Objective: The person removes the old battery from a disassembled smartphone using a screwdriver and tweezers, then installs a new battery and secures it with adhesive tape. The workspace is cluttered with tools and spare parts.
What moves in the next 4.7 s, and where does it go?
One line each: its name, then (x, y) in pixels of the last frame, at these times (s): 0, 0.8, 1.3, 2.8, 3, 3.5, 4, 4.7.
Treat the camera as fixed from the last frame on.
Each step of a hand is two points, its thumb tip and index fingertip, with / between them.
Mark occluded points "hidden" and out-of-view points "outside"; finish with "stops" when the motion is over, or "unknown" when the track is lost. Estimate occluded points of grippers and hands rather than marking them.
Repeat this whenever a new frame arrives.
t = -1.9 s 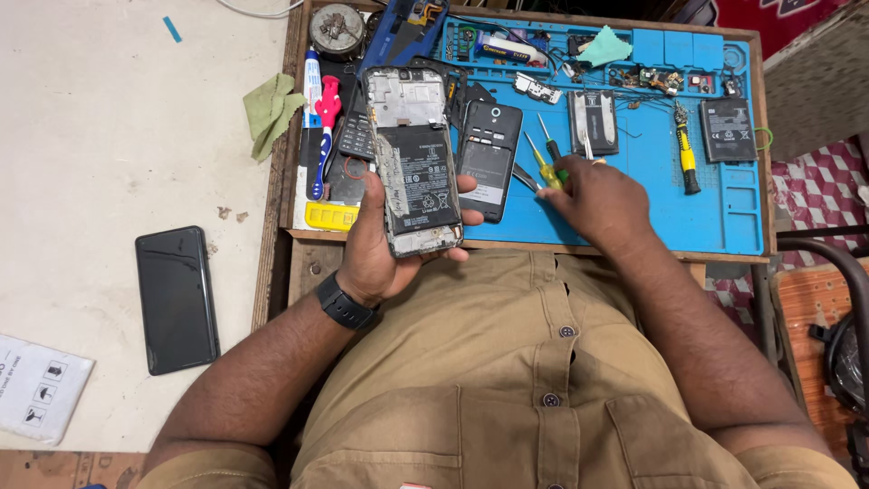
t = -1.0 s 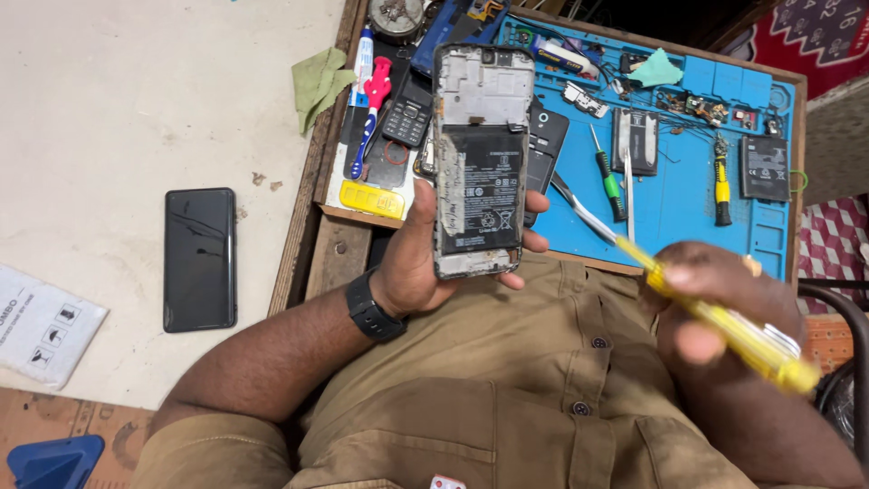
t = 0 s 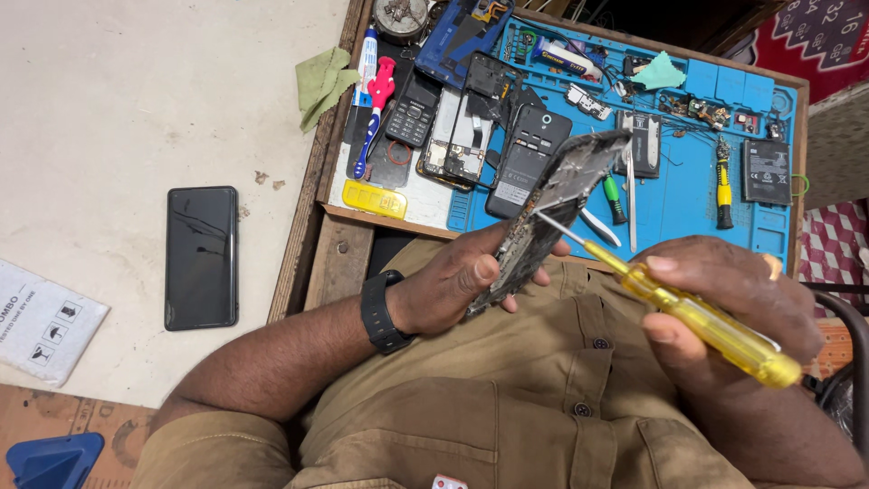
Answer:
disassembled smartphone frame: (546, 221) (551, 232) (553, 238) (546, 232) (540, 225) (537, 219) (543, 223) (510, 196)
black phone battery with tape strip: (532, 244) (537, 255) (541, 262) (536, 257) (528, 249) (525, 245) (531, 249) (505, 223)
translucent yellow screwdriver: (683, 307) (677, 315) (718, 279) (700, 226) (621, 306) (575, 307) (695, 172) (559, 248)
left hand: (484, 265)/(554, 228) (485, 267)/(560, 241) (490, 267)/(558, 256) (496, 250)/(552, 249) (491, 243)/(548, 243) (489, 237)/(539, 247) (492, 233)/(556, 241) (467, 196)/(531, 213)
right hand: (651, 314)/(670, 258) (648, 319)/(657, 270) (673, 287)/(671, 248) (647, 236)/(666, 206) (566, 291)/(597, 262) (541, 294)/(570, 277) (652, 181)/(668, 169) (546, 245)/(554, 224)

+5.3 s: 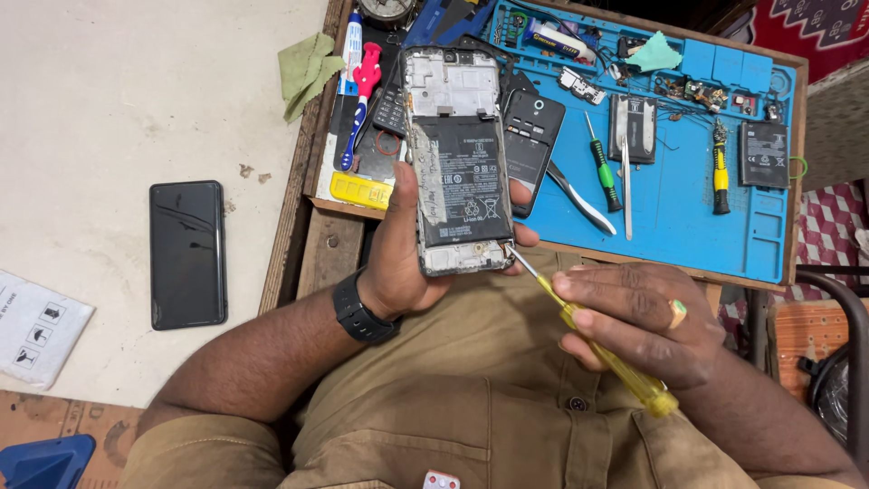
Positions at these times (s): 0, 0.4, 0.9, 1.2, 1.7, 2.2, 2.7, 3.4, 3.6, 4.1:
disassembled smartphone frame: (459, 162) (454, 148) (438, 148) (454, 153) (452, 158) (458, 165) (473, 168) (501, 177) stops
black phone battery with tape strip: (462, 179) (459, 175) (446, 167) (458, 169) (459, 172) (461, 173) (477, 184) (500, 200) (507, 201) (530, 179)
translucent yellow screwdriver: (597, 340) (566, 320) (545, 291) (577, 295) (545, 291) (568, 288) (600, 317) (550, 258) (558, 272) (603, 261)
left hand: (390, 165)/(502, 162) (400, 168)/(498, 159) (383, 165)/(482, 145) (397, 155)/(492, 148) (398, 161)/(487, 148) (404, 156)/(484, 149) (415, 169)/(513, 174) (454, 186)/(523, 190) (459, 184)/(521, 186) (458, 182)/(525, 192)
right hand: (551, 337)/(576, 311) (530, 304)/(551, 291) (528, 287)/(521, 287) (547, 290)/(545, 273) (527, 276)/(520, 274) (532, 276)/(533, 260) (550, 293)/(559, 280) (515, 270)/(515, 194) (521, 261)/(527, 209) (564, 204)/(573, 187)

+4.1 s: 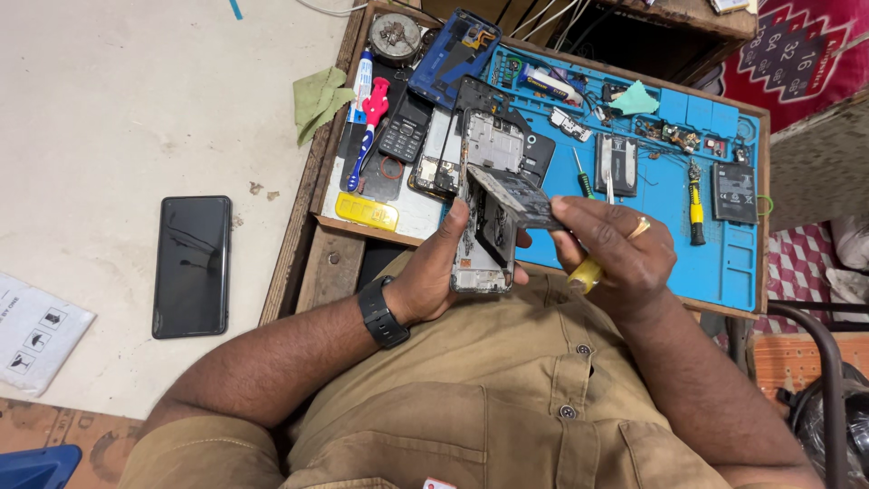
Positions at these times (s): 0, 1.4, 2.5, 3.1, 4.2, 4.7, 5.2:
disassembled smartphone frame: (489, 201) (506, 225) (504, 208) (491, 195) (479, 193) (477, 194) (468, 189)
black phone battery with tape strip: (519, 198) (580, 138) (624, 158) (558, 247) (578, 160) (606, 183) (603, 205)
translucent yellow screwdriver: (587, 273) (678, 135) (710, 194) (630, 355) (616, 203) (629, 235) (629, 265)
left hand: (453, 202)/(515, 212) (462, 214)/(534, 230) (447, 207)/(530, 212) (442, 210)/(506, 203) (467, 210)/(505, 186) (445, 190)/(499, 182) (434, 184)/(488, 171)
right hand: (550, 221)/(557, 205) (638, 98)/(619, 109) (699, 161)/(680, 167) (570, 316)/(590, 300) (577, 175)/(591, 165) (599, 209)/(611, 199) (594, 236)/(606, 222)

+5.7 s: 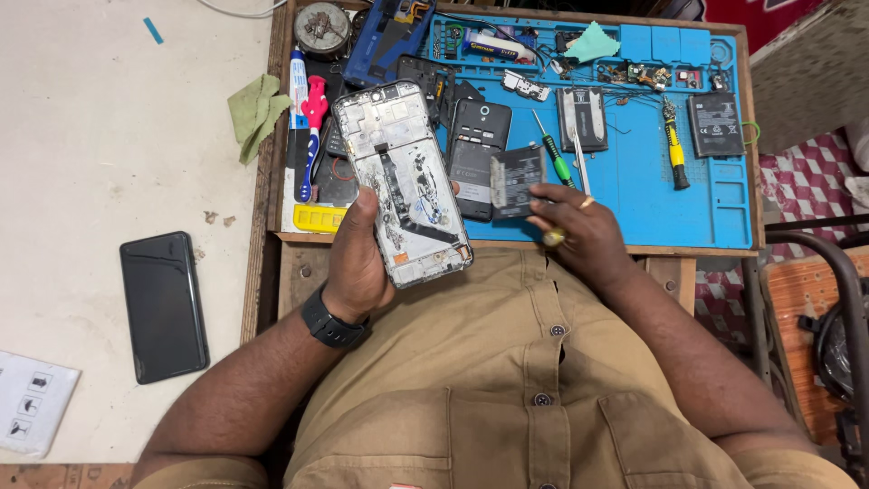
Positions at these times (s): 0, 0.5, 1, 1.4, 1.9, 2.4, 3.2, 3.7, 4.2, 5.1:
disassembled smartphone frame: (402, 183) (401, 192) (411, 194) (413, 198) (411, 208) (426, 212) (443, 216) (458, 217) (438, 214) (429, 215)
black phone battery with tape strip: (519, 182) (583, 178) (567, 198) (533, 200) stops
translucent yellow screwdriver: (554, 236) (628, 231) (612, 252) (685, 236) (666, 278) (629, 355) (511, 311) (510, 290) (597, 279) (615, 171)
left hand: (361, 189)/(423, 161) (359, 196)/(419, 166) (366, 200)/(429, 168) (356, 216)/(449, 175) (334, 241)/(459, 192) (352, 237)/(476, 203) (375, 235)/(482, 213) (390, 229)/(487, 221) (369, 220)/(472, 200) (368, 224)/(468, 204)
right hand: (521, 215)/(526, 199) (590, 208)/(602, 195) (578, 229)/(581, 216) (628, 196)/(639, 184) (678, 382)/(673, 342) (609, 381)/(603, 333) (472, 313)/(480, 286) (468, 293)/(480, 268) (538, 282)/(554, 247) (587, 183)/(605, 183)

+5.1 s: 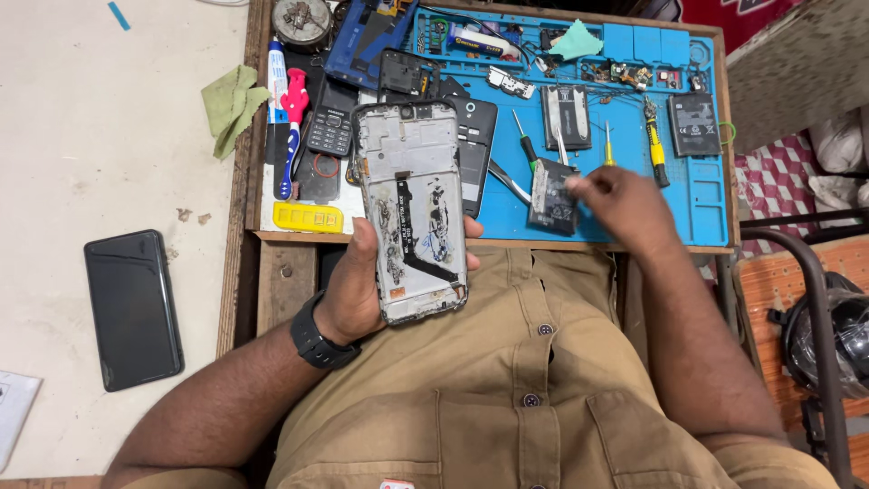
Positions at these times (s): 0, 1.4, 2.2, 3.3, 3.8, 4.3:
disassembled smartphone frame: (413, 212) (414, 205) (433, 221) (458, 234) stops
metal tweezers: (562, 148) (639, 159) (570, 230) (548, 251) (533, 310) (525, 310)
left hand: (349, 221)/(452, 200) (342, 222)/(454, 189) (369, 235)/(470, 207) (397, 250)/(489, 231) (397, 254)/(489, 245) (397, 256)/(488, 242)
right hand: (568, 180)/(585, 180) (628, 157)/(621, 156) (587, 235)/(576, 205) (540, 252)/(536, 230) (515, 306)/(519, 285) (508, 306)/(513, 288)

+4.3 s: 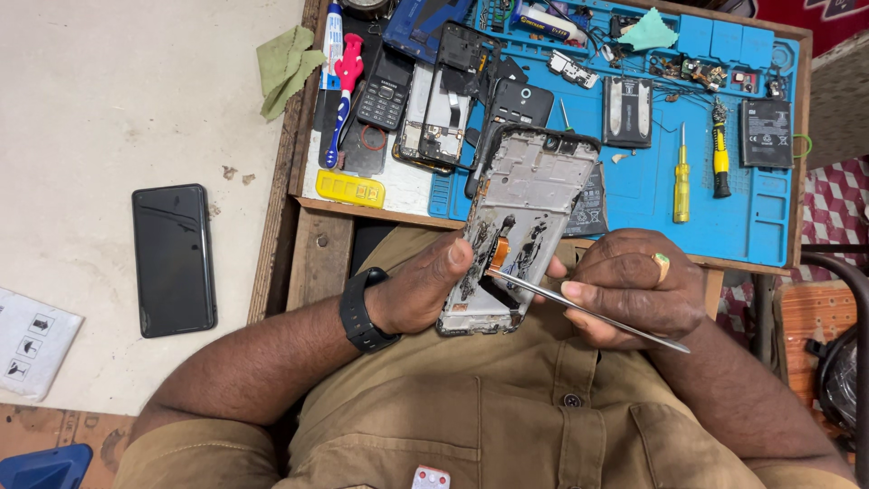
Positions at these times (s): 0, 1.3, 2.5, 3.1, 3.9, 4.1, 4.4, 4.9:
disassembled smartphone frame: (517, 231) (503, 212) (505, 216) (496, 207) (495, 205) (503, 208) (501, 210) (512, 214)
metal tweezers: (589, 311) (585, 270) (590, 247) (578, 283) (581, 278) (585, 262) (582, 247) (610, 241)
left hand: (461, 240)/(545, 237) (448, 214)/(531, 213) (456, 213)/(535, 220) (444, 205)/(528, 208) (440, 205)/(525, 204) (448, 209)/(527, 208) (449, 208)/(531, 209) (474, 233)/(534, 227)
right hand: (562, 305)/(570, 287) (566, 262)/(573, 239) (567, 241)/(575, 220) (552, 275)/(556, 260) (553, 271)/(553, 253) (561, 256)/(565, 235) (561, 242)/(568, 220) (584, 236)/(594, 209)

